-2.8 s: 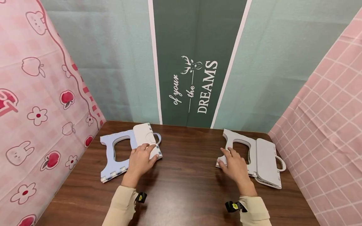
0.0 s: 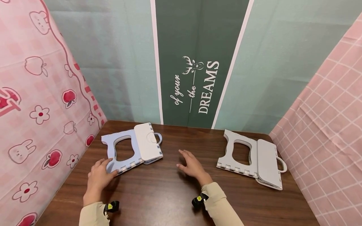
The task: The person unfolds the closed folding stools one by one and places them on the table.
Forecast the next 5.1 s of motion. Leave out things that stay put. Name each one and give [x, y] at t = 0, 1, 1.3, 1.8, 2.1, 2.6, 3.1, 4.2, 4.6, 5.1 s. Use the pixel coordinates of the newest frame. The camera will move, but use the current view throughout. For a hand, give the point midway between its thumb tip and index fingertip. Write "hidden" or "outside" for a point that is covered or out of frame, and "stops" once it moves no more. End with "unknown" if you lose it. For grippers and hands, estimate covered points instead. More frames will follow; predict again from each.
blue and white folding stool: [132, 149] [132, 149] [132, 149] [132, 149] [132, 149] [133, 149] [134, 150] [141, 150] [143, 148] [148, 148]
left hand: [115, 167] [113, 168] [114, 168] [118, 169] [119, 169] [117, 171] [118, 171] [126, 172] [127, 171] [130, 170]
right hand: [181, 159] [168, 155] [165, 154] [160, 155] [160, 155] [160, 158] [160, 160] [166, 162] [168, 161] [171, 159]

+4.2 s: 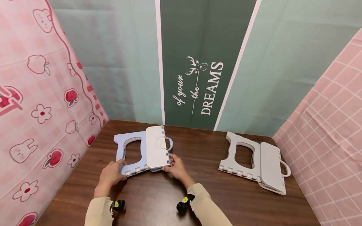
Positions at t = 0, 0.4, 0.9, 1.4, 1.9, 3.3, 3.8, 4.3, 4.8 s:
blue and white folding stool: [143, 151] [145, 150] [149, 149] [152, 149] [153, 148] [158, 144] [158, 143] stops
left hand: [127, 173] [128, 172] [131, 171] [133, 171] [135, 171] [144, 169] [145, 168] [147, 168] [148, 167]
right hand: [168, 163] [170, 163] [173, 161] [174, 161] [175, 161] [179, 150] [178, 148] [176, 145] [171, 144]

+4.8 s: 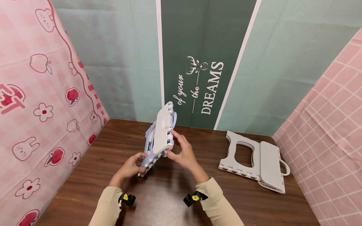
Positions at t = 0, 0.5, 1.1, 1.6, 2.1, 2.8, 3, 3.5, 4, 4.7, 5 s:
blue and white folding stool: [158, 139] [159, 138] [159, 137] [158, 136] [157, 135] [155, 135] [154, 134] [152, 134] stops
right hand: [172, 142] [170, 140] [167, 138] [163, 137] [159, 136] [153, 136] [152, 136] [148, 136] stops

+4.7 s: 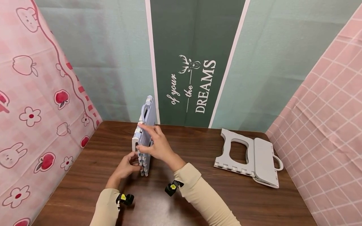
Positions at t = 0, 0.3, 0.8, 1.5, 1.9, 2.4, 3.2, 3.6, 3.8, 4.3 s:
left hand: [144, 163] [145, 163] [144, 164] [145, 163] [145, 163] [145, 162] [140, 164] [138, 163] [137, 163] [135, 163]
right hand: [140, 137] [140, 136] [150, 142] [148, 156] [147, 160] [147, 160] [149, 162] [152, 161] [153, 161] [157, 161]

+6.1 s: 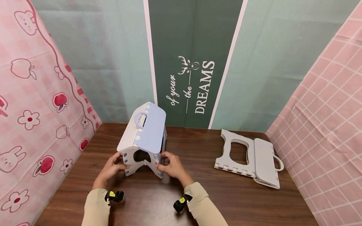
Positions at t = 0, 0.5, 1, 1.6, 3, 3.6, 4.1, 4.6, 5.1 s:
left hand: [129, 161] [130, 163] [130, 161] [122, 153] [135, 140] [135, 140] [135, 141] [135, 142] [135, 144]
right hand: [160, 164] [160, 164] [162, 159] [162, 153] [145, 141] [144, 141] [144, 141] [144, 141] [141, 143]

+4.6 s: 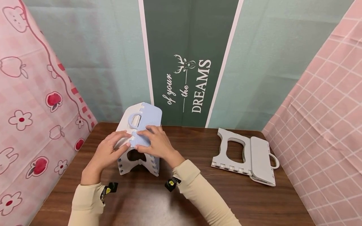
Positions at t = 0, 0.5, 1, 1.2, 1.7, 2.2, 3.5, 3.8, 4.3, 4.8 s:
left hand: [131, 142] [131, 144] [131, 145] [130, 145] [131, 144] [141, 146] [175, 152] [181, 154] [188, 157] [193, 160]
right hand: [140, 141] [138, 142] [137, 143] [137, 143] [140, 144] [152, 146] [184, 144] [192, 145] [200, 150] [207, 153]

